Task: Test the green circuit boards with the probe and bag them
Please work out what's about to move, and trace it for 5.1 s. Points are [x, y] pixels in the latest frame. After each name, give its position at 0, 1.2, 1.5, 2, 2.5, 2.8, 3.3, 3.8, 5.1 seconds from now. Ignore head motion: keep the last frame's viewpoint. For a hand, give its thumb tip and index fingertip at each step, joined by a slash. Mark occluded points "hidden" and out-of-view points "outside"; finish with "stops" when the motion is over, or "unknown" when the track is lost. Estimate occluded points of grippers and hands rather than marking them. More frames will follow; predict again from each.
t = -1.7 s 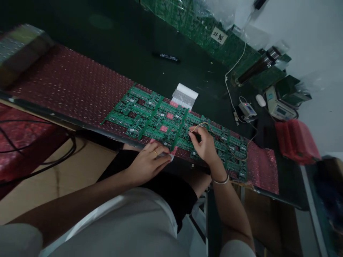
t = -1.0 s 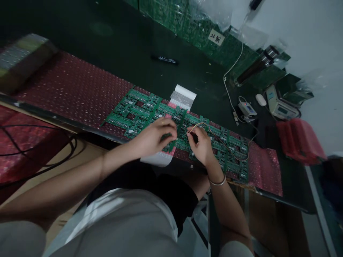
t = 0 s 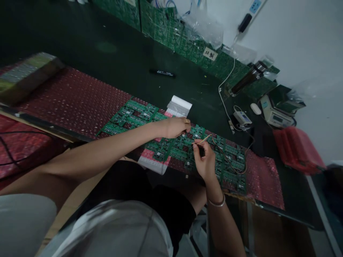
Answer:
test probe with thin wire: [195, 143] [174, 115] [174, 114] [174, 116] [176, 115] [176, 115] [175, 115] [176, 115] [169, 131]
left hand: [182, 131]/[185, 135] [137, 162]/[148, 152] [133, 172]/[148, 162] [138, 179]/[150, 165] [137, 183]/[146, 170] [136, 166]/[142, 162] [133, 161]/[135, 163] [169, 125]/[170, 128] [129, 164]/[135, 168]
right hand: [195, 145]/[194, 143] [172, 115]/[173, 119] [172, 115]/[173, 118] [172, 116]/[172, 118] [174, 116]/[175, 119] [175, 116]/[175, 119] [175, 115]/[175, 118] [177, 112]/[178, 118] [170, 135]/[169, 133]

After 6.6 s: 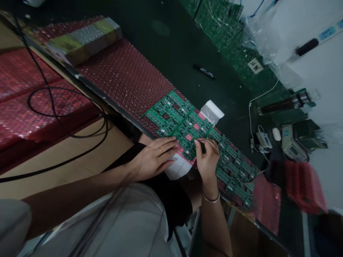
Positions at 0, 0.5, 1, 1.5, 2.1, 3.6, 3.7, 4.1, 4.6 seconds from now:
test probe with thin wire: [197, 140] [195, 139] [195, 138] [195, 138] [195, 134] hidden hidden [188, 125] [189, 98]
right hand: [196, 142]/[195, 143] [194, 142]/[194, 142] [194, 140]/[194, 142] [194, 139]/[195, 142] [195, 136]/[193, 136] unknown

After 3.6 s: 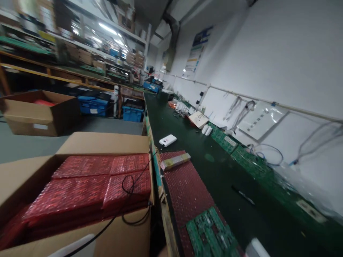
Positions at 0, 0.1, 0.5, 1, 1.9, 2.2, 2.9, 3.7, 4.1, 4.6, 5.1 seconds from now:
test probe with thin wire: hidden hidden outside [233, 224] [233, 223] [233, 223] [213, 251] [213, 249] [212, 248] [213, 232] [208, 227]

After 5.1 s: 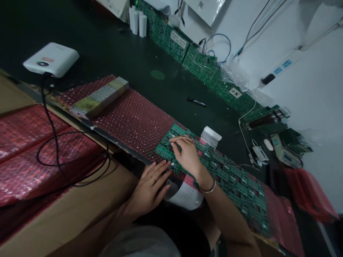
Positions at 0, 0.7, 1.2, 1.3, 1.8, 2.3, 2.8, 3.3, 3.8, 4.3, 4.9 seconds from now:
test probe with thin wire: [172, 141] [172, 139] [173, 138] [173, 138] [180, 112] [215, 107] stops
green circuit board panel: [256, 204] [256, 204] [256, 204] [256, 204] [256, 204] [256, 204] [257, 192] [259, 194] hidden hidden hidden
red bubble wrap sheet: [138, 124] [138, 124] [138, 124] [138, 124] [138, 124] [138, 124] [284, 211] [296, 216] [252, 183] [245, 191] [251, 192]
left hand: [166, 183]/[172, 172] [166, 183]/[172, 172] [166, 182]/[173, 172] [166, 182]/[173, 172] [164, 180]/[175, 170] [205, 197]/[229, 194] [268, 218]/[268, 202] [275, 222]/[272, 198] [263, 182]/[262, 177] [258, 201]/[260, 192] [237, 183]/[237, 178]
right hand: [172, 143]/[169, 143] [172, 142]/[169, 142] [173, 142]/[171, 142] [173, 141]/[171, 141] [187, 113]/[186, 115] [248, 167]/[249, 165] [285, 194]/[299, 194] [308, 221]/[307, 231] [278, 205]/[273, 208] [275, 208]/[272, 205] [265, 210]/[273, 194]

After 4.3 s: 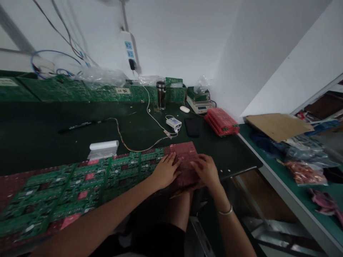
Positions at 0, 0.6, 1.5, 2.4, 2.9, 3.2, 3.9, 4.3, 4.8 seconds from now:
green circuit board panel: [150, 166] [153, 173] [164, 167] hidden hidden hidden hidden hidden hidden
green circuit board panel: [122, 177] [122, 177] [122, 177] [129, 177] [137, 176] hidden hidden hidden hidden
green circuit board panel: [86, 187] [86, 187] [86, 187] [86, 187] [86, 187] [95, 186] [88, 194] [82, 191] hidden
red bubble wrap sheet: [184, 164] [185, 162] [179, 159] [165, 167] [161, 167] [147, 172] [137, 178] [122, 186] [114, 187]
left hand: [180, 170]/[182, 160] [152, 173]/[152, 168] [162, 165]/[165, 158] [138, 187]/[137, 168] [144, 189]/[144, 171] [102, 192]/[104, 177] [97, 207]/[101, 187] [72, 208]/[79, 188] [71, 228]/[74, 216]
right hand: [190, 165]/[190, 163] [186, 173]/[189, 153] [174, 164]/[171, 145] [161, 171]/[162, 154] [145, 176]/[148, 158] [112, 192]/[116, 169] [117, 185]/[119, 172] [58, 198]/[70, 179] unknown

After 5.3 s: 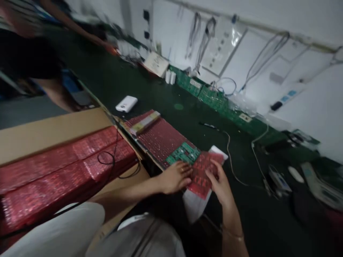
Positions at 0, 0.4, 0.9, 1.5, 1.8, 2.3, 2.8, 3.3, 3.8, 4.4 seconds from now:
red bubble wrap sheet: [205, 174] [201, 171] [182, 158] [179, 152] [180, 153] [179, 147] [180, 148] [184, 143] [128, 215] [60, 204]
metal bar with yellow tape: [145, 124] [145, 124] [145, 124] [145, 124] [149, 122] [138, 121] stops
left hand: [190, 182]/[193, 171] [182, 170]/[184, 156] [170, 141]/[173, 142] [166, 146]/[166, 140] [151, 122]/[143, 123] [163, 138]/[159, 127] [176, 136]/[174, 140] [182, 161]/[183, 143] [100, 244]/[124, 209] [47, 205]/[62, 188]

